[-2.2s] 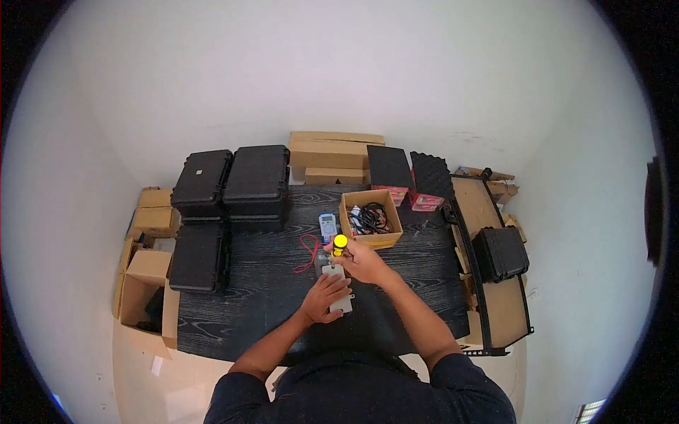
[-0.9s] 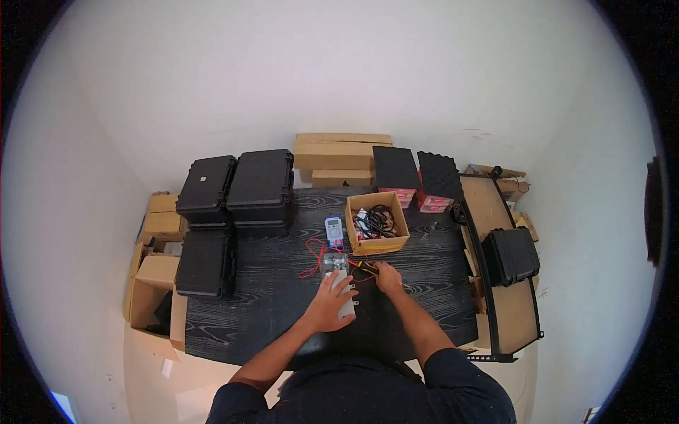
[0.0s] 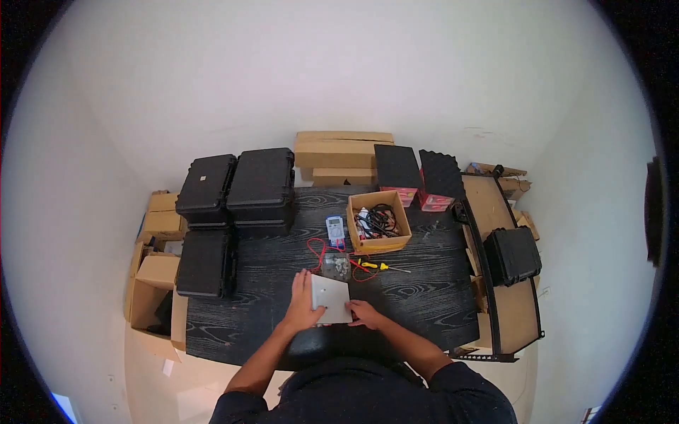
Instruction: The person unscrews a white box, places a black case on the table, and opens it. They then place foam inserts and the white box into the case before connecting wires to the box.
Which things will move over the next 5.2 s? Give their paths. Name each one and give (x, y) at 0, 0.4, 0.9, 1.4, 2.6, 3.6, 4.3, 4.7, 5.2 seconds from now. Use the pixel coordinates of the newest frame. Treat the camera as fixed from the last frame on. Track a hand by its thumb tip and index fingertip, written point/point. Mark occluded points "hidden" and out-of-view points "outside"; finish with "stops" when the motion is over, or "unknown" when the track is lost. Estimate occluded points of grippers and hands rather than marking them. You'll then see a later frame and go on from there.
white metal box: (330, 300) (326, 308) (334, 309) (296, 309) (275, 303) stops
black hard case: (512, 255) (512, 255) (512, 255) (512, 255) (512, 255) (516, 253) (484, 266) (457, 291) (446, 295)
left hand: (322, 305)/(308, 272) (306, 311)/(292, 288) (315, 308)/(299, 289) (279, 300)/(264, 288) (349, 303)/(349, 281) (511, 267)/(496, 258) (455, 284)/(443, 269) (438, 304)/(426, 291) (424, 311)/(408, 295)
right hand: (346, 304)/(343, 308) (351, 309)/(353, 309) (361, 306)/(362, 303) (321, 312)/(320, 307) (425, 296)/(421, 290) (536, 260)/(538, 260) (512, 284)/(519, 270) (480, 306)/(486, 295) (473, 306)/(477, 303)

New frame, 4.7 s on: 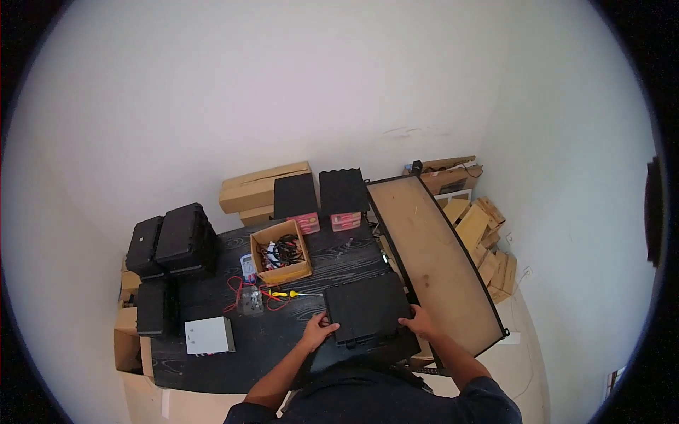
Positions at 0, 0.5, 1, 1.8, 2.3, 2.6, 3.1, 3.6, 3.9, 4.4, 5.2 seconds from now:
black hard case: (367, 308) (356, 314) (313, 328) (260, 336) (259, 336) (260, 336) (262, 336) (255, 337) (246, 334) (243, 312) (246, 305)
left hand: (339, 325)/(330, 313) (328, 333)/(314, 319) (283, 347)/(272, 331) (228, 351)/(221, 341) (225, 349)/(234, 350) (226, 349)/(234, 350) (226, 350)/(236, 351) (227, 358)/(228, 354) (205, 345)/(210, 339) (205, 287)/(201, 279) (230, 313)/(214, 298)
right hand: (398, 320)/(411, 307) (388, 321)/(401, 316) (348, 334)/(360, 324) (297, 347)/(308, 335) (292, 347)/(303, 342) (293, 347)/(307, 341) (298, 350)/(308, 339) (292, 352)/(302, 341) (296, 332)/(297, 326) (270, 294)/(278, 273) (292, 217)/(296, 211)

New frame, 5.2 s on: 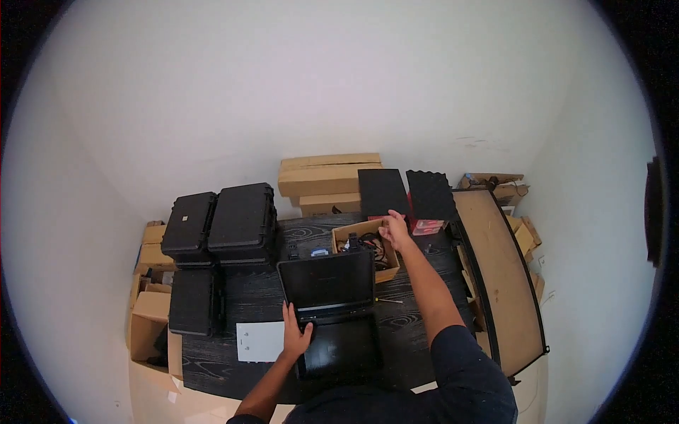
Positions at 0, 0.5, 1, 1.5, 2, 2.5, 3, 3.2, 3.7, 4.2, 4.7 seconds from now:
flat black foam sheet: (383, 192) (388, 191) (362, 272) (336, 344) stops
black egg-crate foam sheet: (432, 195) (432, 195) (432, 195) (432, 195) (432, 195) (432, 195) (432, 195) (437, 197) (426, 226) (332, 296) (329, 285)
left hand: (311, 322)/(290, 303) (312, 323)/(293, 304) (290, 327)/(289, 308) (310, 351)/(304, 331) (316, 363)/(315, 344) (324, 367)/(325, 347) (330, 364)/(328, 348) (330, 362)/(329, 348) (327, 344)/(327, 333) (296, 303)/(288, 291) (297, 306)/(284, 289)
right hand: (386, 217)/(388, 210) (398, 203)/(399, 198) (412, 285)/(413, 281) (370, 344)/(367, 334) (370, 346)/(367, 338) (419, 256)/(418, 255) (433, 215)/(432, 217) (438, 215)/(439, 214) (444, 269)/(443, 264) (376, 294)/(378, 292) (372, 289)/(377, 279)

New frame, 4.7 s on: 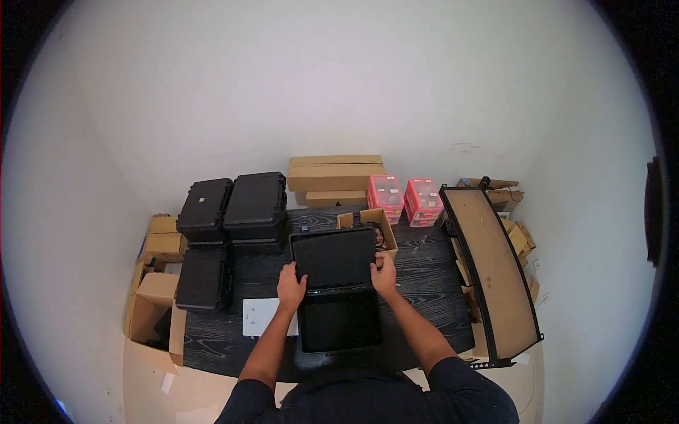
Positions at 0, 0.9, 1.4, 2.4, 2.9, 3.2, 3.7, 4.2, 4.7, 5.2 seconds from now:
black foam frame insert: (161, 329) (161, 329) (161, 329) (161, 329) (157, 326) (159, 326) (166, 330) (128, 313) (144, 297) (261, 278)
left hand: (305, 278)/(293, 262) (302, 288)/(298, 265) (315, 303)/(307, 285) (176, 324)/(173, 318) (152, 338)/(148, 333) (152, 340)/(150, 338) (164, 345)/(161, 343) (119, 317)/(114, 314) (107, 292)/(103, 287) (214, 299)/(209, 293)
right hand: (373, 265)/(378, 256) (371, 280)/(375, 270) (366, 302)/(374, 278) (194, 329)/(190, 326) (177, 346)/(173, 342) (178, 341)/(176, 338) (186, 340)/(185, 337) (177, 328)/(175, 325) (175, 305)/(186, 278) (300, 261)/(303, 249)

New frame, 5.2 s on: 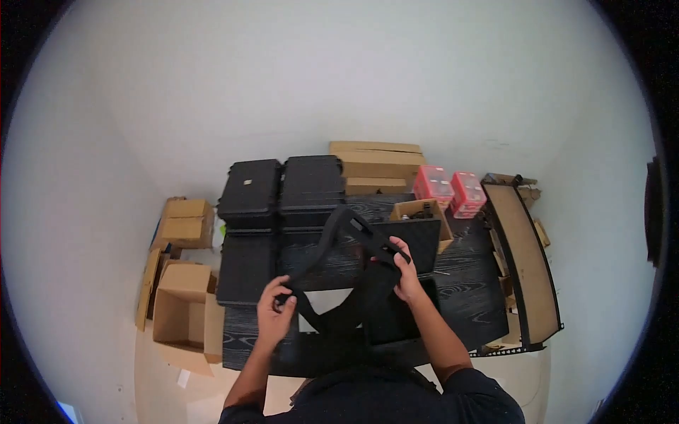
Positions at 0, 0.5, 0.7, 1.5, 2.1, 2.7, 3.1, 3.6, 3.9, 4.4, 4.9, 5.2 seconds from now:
black foam frame insert: (342, 271) (425, 272) (424, 274) (399, 294) (407, 307) (406, 307) (404, 310) stops
left hand: (293, 299)/(288, 293) (401, 277)/(398, 264) (424, 264)/(416, 244) (377, 271)/(357, 248) (386, 309)/(369, 281) (383, 308)/(369, 287) (382, 314)/(370, 292) (384, 320)/(378, 294) (394, 334)/(393, 324) (407, 345)/(403, 337) (403, 343)/(395, 327) (400, 347)/(394, 339)
right hand: (396, 253)/(391, 239) (463, 241)/(450, 240) (453, 242)/(439, 245) (425, 308)/(436, 272) (443, 287)/(445, 270) (437, 287)/(435, 272) (436, 290)/(433, 274) (433, 295)/(425, 286) (429, 294)/(423, 283) (427, 344)/(429, 332) (427, 332)/(423, 320) (432, 295)/(430, 285)

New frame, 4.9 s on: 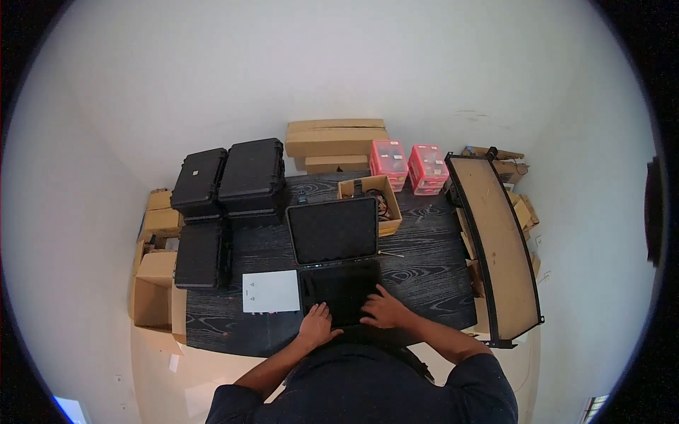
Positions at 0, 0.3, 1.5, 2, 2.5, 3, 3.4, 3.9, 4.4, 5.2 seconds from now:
white metal box: (271, 291) (271, 291) (271, 291) (271, 291) (271, 291) (271, 291) (271, 291) (260, 290) (239, 267) (349, 300)
left hand: (340, 329)/(333, 312) (339, 333)/(335, 324) (342, 312)/(337, 306) (339, 330)/(334, 323) (343, 332)/(336, 324) (342, 331)/(343, 319) (336, 332)/(340, 318) (331, 326)/(336, 316) (333, 333)/(342, 324) (332, 333)/(341, 323)
right hand: (364, 320)/(363, 307) (373, 280)/(370, 269) (360, 311)/(354, 301) (376, 316)/(367, 313) (373, 329)/(370, 316) (373, 332)/(359, 318) (299, 301)/(293, 283) (272, 314)/(249, 278) (250, 294)/(236, 246) (352, 317)/(331, 277)

